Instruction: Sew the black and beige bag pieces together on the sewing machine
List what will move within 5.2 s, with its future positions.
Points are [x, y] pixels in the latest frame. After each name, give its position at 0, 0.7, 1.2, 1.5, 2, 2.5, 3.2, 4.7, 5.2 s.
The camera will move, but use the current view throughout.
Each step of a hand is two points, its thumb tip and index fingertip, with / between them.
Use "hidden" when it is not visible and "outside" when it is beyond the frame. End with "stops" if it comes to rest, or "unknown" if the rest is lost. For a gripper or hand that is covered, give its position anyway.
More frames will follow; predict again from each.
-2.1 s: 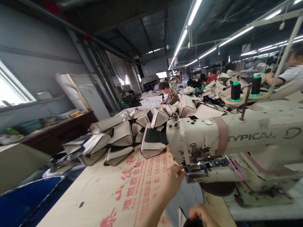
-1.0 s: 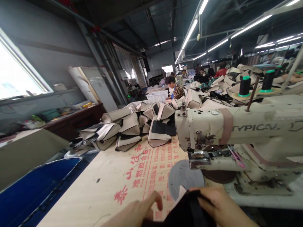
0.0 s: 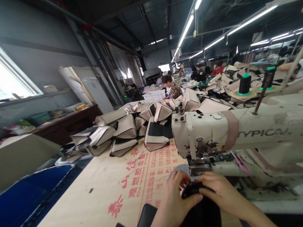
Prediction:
black and beige bag piece: [196, 208] [196, 204] [198, 203] [199, 205] [194, 203] [197, 201] [198, 202] hidden [173, 178]
left hand: [198, 199]/[192, 186] [192, 190]/[191, 196] [194, 182]/[189, 189] [192, 189]/[192, 191] [192, 189]/[193, 182] [192, 185]/[198, 184] [194, 179]/[198, 182] unknown
right hand: [198, 190]/[193, 189] [197, 193]/[202, 199] [200, 186]/[200, 183] [202, 185]/[199, 186] [204, 185]/[202, 187] [201, 182]/[199, 183] [203, 179]/[200, 182] unknown

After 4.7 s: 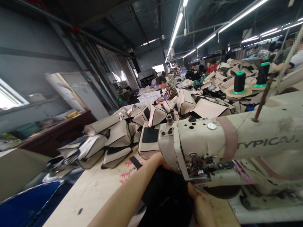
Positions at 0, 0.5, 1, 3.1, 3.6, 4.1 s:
black and beige bag piece: hidden [168, 201] [150, 199] [152, 189] [152, 192] [151, 193]

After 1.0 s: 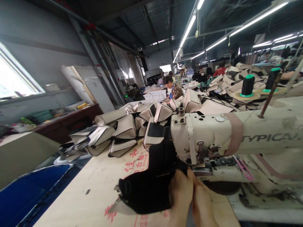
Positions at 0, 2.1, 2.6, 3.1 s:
black and beige bag piece: [154, 182] [156, 174] [156, 177] [155, 177]
left hand: [187, 169]/[185, 178] [183, 164]/[186, 171] stops
right hand: [190, 174]/[186, 174] [209, 173]/[210, 178] unknown

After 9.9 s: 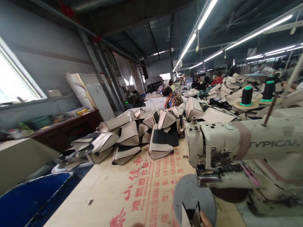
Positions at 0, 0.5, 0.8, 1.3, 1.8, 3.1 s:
black and beige bag piece: hidden hidden hidden [196, 224] [203, 226] [202, 222]

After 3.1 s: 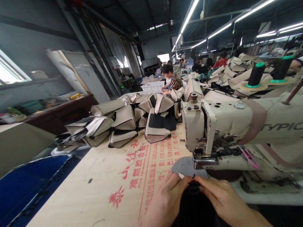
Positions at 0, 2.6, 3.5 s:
black and beige bag piece: [194, 206] [169, 181] [166, 180]
left hand: [184, 189]/[196, 181] [190, 161]/[192, 159] [192, 157]/[189, 165]

